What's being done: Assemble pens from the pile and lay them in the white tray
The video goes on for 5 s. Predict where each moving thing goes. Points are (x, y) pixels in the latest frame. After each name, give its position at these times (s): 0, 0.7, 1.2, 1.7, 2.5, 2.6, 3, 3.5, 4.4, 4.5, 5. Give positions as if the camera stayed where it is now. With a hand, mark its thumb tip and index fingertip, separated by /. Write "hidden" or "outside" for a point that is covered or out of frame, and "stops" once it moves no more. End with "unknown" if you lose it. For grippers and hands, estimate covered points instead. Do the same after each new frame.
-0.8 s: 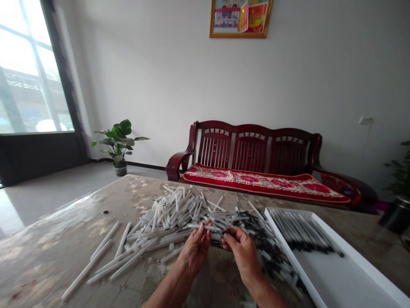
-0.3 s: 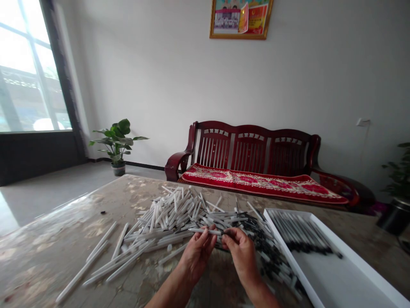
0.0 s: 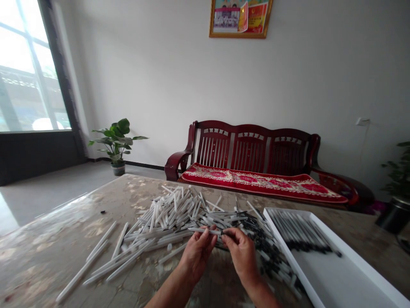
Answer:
translucent white pen: (206, 231) (212, 233) (211, 235) (214, 231) (213, 236) (212, 236) (212, 234) (215, 234) (230, 225) (232, 225) (293, 234)
left hand: (207, 231)/(205, 229) (212, 233)/(208, 232) (211, 234)/(209, 234) (220, 235)/(214, 231) (216, 232)/(212, 233) (214, 231)/(209, 231) (212, 230)/(207, 230) (215, 233)/(211, 232) (223, 239)/(216, 241) (224, 240)/(219, 243) (222, 239)/(218, 239)
right hand: (223, 235)/(222, 234) (227, 229)/(222, 244) (224, 229)/(219, 242) (230, 224)/(230, 246) (251, 244)/(243, 242) unknown

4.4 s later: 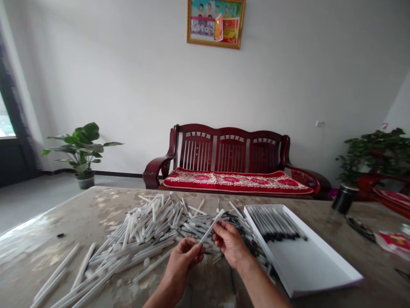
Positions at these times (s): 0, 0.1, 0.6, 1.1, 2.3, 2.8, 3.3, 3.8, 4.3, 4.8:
translucent white pen: (210, 228) (212, 228) (268, 228) (301, 270) hidden hidden hidden hidden hidden hidden
translucent white pen: hidden hidden hidden hidden hidden hidden (195, 245) (186, 241) (188, 240) (184, 237)
left hand: (202, 244)/(196, 247) (204, 245)/(199, 248) (202, 244)/(200, 245) (204, 246)/(201, 248) (199, 245)/(196, 248) (194, 244)/(196, 249) (196, 238)/(194, 240) (189, 237)/(189, 237) (191, 238)/(191, 238) (187, 237)/(186, 234)
right hand: (212, 226)/(212, 226) (212, 223)/(212, 224) (261, 220)/(263, 221) (287, 260)/(284, 259) (255, 237)/(252, 240) (214, 243)/(215, 246) (207, 248)/(206, 251) (208, 246)/(205, 245) (207, 245)/(207, 252) (236, 231)/(233, 232)

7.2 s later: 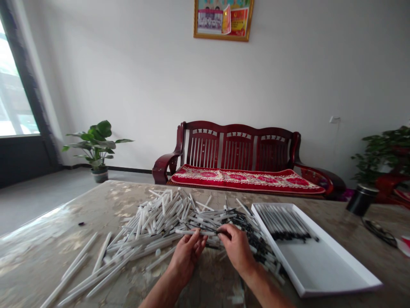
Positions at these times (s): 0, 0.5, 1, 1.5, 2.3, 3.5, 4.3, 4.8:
translucent white pen: (195, 232) (198, 233) (200, 233) (203, 234) (258, 216) (292, 242) stops
left hand: (198, 232)/(197, 232) (199, 232)/(198, 232) (201, 233)/(200, 233) (203, 234)/(201, 233) (207, 236)/(203, 232) (207, 237)/(204, 235) (205, 234)/(203, 234) (206, 231)/(208, 235)
right hand: (221, 234)/(216, 233) (219, 236)/(216, 236) (218, 236)/(215, 234) (218, 230)/(215, 240) (268, 219)/(267, 222) (309, 245)/(305, 240) (224, 214)/(220, 216) (216, 218)/(212, 217)

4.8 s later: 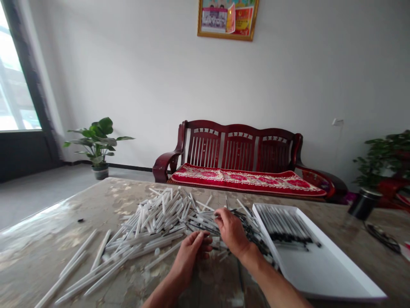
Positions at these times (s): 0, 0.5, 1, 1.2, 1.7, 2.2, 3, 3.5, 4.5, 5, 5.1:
thin pen refill: hidden hidden hidden (231, 217) (223, 220) (229, 220) (218, 223) hidden hidden hidden hidden
left hand: (206, 231)/(207, 236) (197, 229)/(197, 229) (196, 229)/(196, 228) (195, 230)/(192, 229) (191, 230)/(188, 230) (192, 230)/(188, 229) (194, 232)/(193, 230) (193, 232)/(192, 230) (196, 233)/(193, 232) stops
right hand: (216, 218)/(212, 218) (225, 224)/(217, 222) (231, 226)/(225, 230) (235, 224)/(230, 224) (219, 224)/(219, 223) (222, 221)/(223, 221) (216, 230)/(216, 223) unknown

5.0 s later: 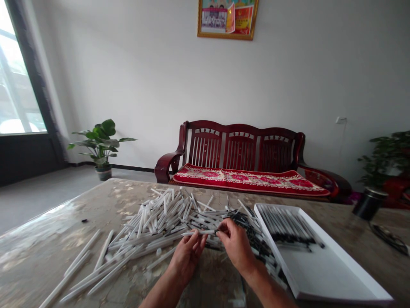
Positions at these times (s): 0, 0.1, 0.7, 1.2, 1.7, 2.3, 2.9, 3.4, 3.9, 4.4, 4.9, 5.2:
translucent white pen: (199, 232) (199, 232) (202, 234) (203, 234) (202, 234) (202, 236) (203, 235) (203, 235) (201, 230) (210, 237) stops
left hand: (198, 233)/(195, 232) (198, 233)/(196, 232) (202, 235)/(199, 234) (203, 235)/(199, 234) (200, 234)/(198, 234) (202, 234)/(198, 235) (205, 232)/(199, 235) (202, 230)/(198, 235) (205, 232)/(206, 233) (208, 242)/(211, 237) stops
right hand: (219, 232)/(218, 232) (219, 232)/(217, 232) (220, 232)/(212, 230) (221, 229)/(214, 224) (219, 230)/(219, 242) (217, 233)/(218, 241) (217, 231)/(218, 248) (215, 234)/(212, 244) (244, 231)/(240, 230) (231, 226)/(225, 225) (225, 230)/(217, 227) (225, 229)/(217, 227)

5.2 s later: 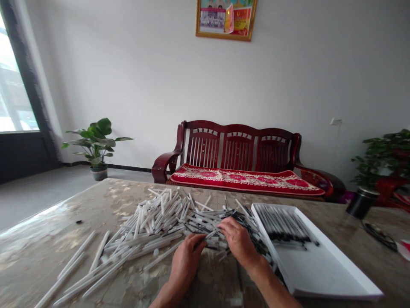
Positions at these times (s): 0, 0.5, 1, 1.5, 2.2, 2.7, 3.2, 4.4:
translucent white pen: (208, 235) (211, 239) (213, 239) (193, 232) (308, 251) (288, 249) (295, 254) (295, 254)
left hand: (205, 243)/(209, 238) (206, 243)/(210, 243) (202, 245)/(208, 241) (195, 231)/(197, 228) (197, 235)/(196, 228) (190, 231)/(191, 226) (190, 232)/(192, 227) (195, 238)/(199, 235)
right hand: (223, 229)/(214, 228) (220, 234)/(212, 235) (219, 239)/(213, 233) (198, 249)/(195, 245) (307, 246)/(301, 247) (296, 245)/(289, 244) (219, 214)/(215, 210) (217, 230)/(214, 227)

